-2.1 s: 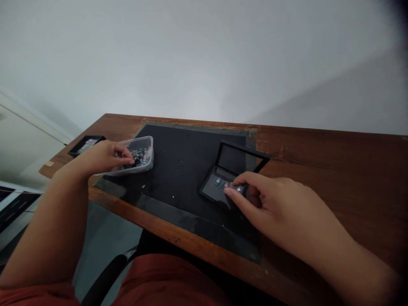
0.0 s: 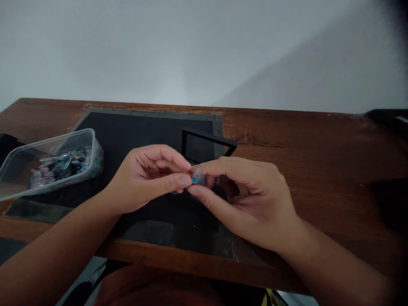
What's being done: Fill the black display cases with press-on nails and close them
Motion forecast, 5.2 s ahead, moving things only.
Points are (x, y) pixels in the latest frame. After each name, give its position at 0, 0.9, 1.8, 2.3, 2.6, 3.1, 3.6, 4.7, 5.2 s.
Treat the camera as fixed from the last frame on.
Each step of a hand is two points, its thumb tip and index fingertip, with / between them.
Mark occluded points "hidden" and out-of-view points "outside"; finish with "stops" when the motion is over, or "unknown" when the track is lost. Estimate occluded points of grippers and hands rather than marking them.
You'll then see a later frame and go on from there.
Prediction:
press-on nail with blue gems: (197, 178) (198, 176) (200, 171) (194, 176) (193, 173) (191, 172) (192, 168) (198, 171) (197, 175)
left hand: (201, 186)/(190, 174) (201, 186)/(187, 177) (196, 179)/(196, 175) (198, 188)/(197, 181) (199, 183)/(193, 179) (201, 181)/(190, 180) (198, 174)/(191, 177) (196, 176)/(194, 190) (198, 184)/(192, 197)
right hand: (189, 184)/(185, 181) (192, 183)/(183, 173) (192, 181)/(191, 190) (179, 193)/(193, 202) (180, 187)/(181, 192) (179, 187)/(179, 192) (183, 182)/(184, 188) (190, 173)/(196, 177) (186, 177)/(195, 180)

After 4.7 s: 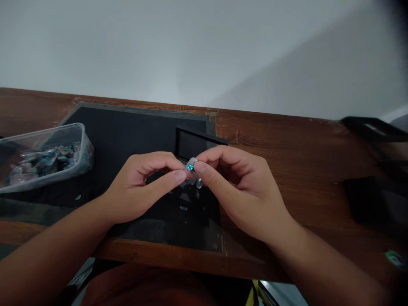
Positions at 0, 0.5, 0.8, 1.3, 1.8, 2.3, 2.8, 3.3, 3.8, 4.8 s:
press-on nail with blue gems: (191, 167) (189, 171) (188, 174) (188, 177) (188, 177) (188, 182) (189, 187) (190, 183) (189, 177) (188, 182)
left hand: (189, 172)/(186, 186) (191, 180)/(184, 192) (187, 181)/(178, 194) (188, 183)/(181, 198) (187, 183)/(183, 196) (186, 188)/(181, 199) (186, 191)/(179, 204) (187, 188)/(178, 203) (187, 183)/(176, 200) (192, 197)/(193, 177)
right hand: (182, 169)/(188, 173) (179, 172)/(187, 176) (182, 176)/(188, 178) (186, 181)/(189, 183) (172, 197)/(191, 183) (178, 199)/(192, 185) (179, 215)/(192, 190) (175, 206)/(194, 187) (173, 195)/(191, 182) (177, 196)/(190, 191)

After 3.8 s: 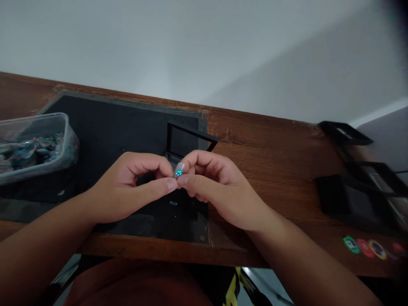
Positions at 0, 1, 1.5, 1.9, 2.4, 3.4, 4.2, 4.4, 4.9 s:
press-on nail with blue gems: (179, 172) (178, 177) (177, 179) (176, 185) (175, 188) (159, 169) (162, 182) stops
left hand: (177, 178)/(165, 195) (181, 192)/(183, 173) (187, 198)/(181, 177) (187, 206)/(182, 180) (186, 212)/(185, 184) (165, 181)/(164, 164) (161, 191)/(154, 184) (160, 191)/(157, 184) (160, 191)/(154, 187)
right hand: (162, 189)/(180, 177) (165, 190)/(179, 185) (169, 189)/(179, 188) (169, 183)/(176, 188) (164, 203)/(179, 201) (185, 146)/(186, 168) (183, 146)/(182, 174) (178, 153)/(181, 182) (169, 166)/(172, 198)

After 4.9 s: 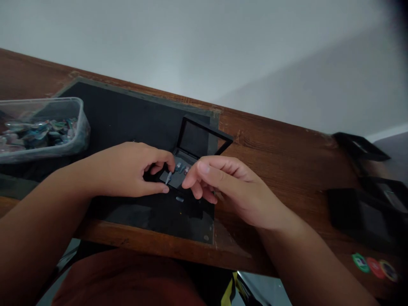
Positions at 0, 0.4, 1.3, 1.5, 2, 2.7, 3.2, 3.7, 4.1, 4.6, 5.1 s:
press-on nail with blue gems: (168, 178) (175, 183) (181, 190) (181, 189) (179, 182) (183, 165) (180, 168) (174, 168) (173, 171) (172, 179) (173, 183)
left hand: (167, 186)/(160, 181) (170, 188)/(159, 179) (173, 187)/(163, 191) (173, 185)/(162, 193) (170, 180)/(167, 189) (176, 164)/(172, 165) (175, 168)/(169, 170) (167, 174)/(159, 180) (166, 176)/(156, 181) (160, 181)/(155, 189) (165, 183)/(156, 192)
right hand: (188, 158)/(184, 193) (190, 157)/(187, 182) (190, 178)/(186, 176) (190, 173)/(186, 164) (181, 185)/(181, 179) (189, 167)/(187, 176) (187, 171)/(184, 180) (192, 174)/(184, 181) (194, 170)/(187, 169) (196, 162)/(194, 145) (181, 182)/(181, 190)

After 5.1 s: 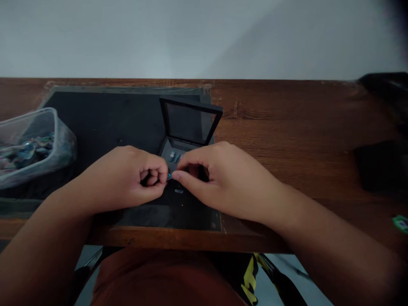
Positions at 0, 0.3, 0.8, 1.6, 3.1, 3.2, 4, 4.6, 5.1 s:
small gray press-on nail: (178, 191) (178, 191) (178, 191) (178, 191) (178, 191) (178, 191) (178, 191) (179, 172) (180, 172)
left hand: (161, 178)/(154, 188) (163, 181)/(158, 188) (162, 178)/(153, 185) (161, 176)/(163, 182) (164, 176)/(168, 167) (164, 175)/(166, 168) stops
right hand: (177, 173)/(179, 182) (178, 176)/(178, 178) (175, 179)/(182, 178) (174, 185)/(180, 184) (182, 167)/(180, 174) (183, 165)/(182, 171) (186, 177)/(187, 179) (183, 173)/(181, 171) (186, 174)/(188, 178)

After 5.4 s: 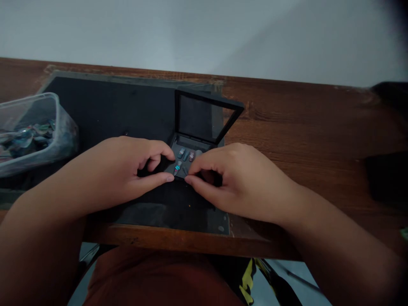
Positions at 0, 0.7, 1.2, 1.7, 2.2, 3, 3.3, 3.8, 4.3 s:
left hand: (168, 173)/(170, 164) (170, 170)/(174, 159) (172, 171)/(177, 168) (171, 171)/(183, 166) (171, 170)/(178, 166) (169, 167)/(176, 156) (171, 165)/(177, 154) (170, 168)/(176, 156) (169, 167)/(175, 159)
right hand: (192, 174)/(191, 182) (192, 171)/(183, 175) (189, 171)/(183, 176) (192, 170)/(184, 177) (192, 170)/(184, 173) (210, 158)/(205, 159) (213, 156)/(213, 156) (211, 161)/(210, 160) (203, 162)/(209, 166)

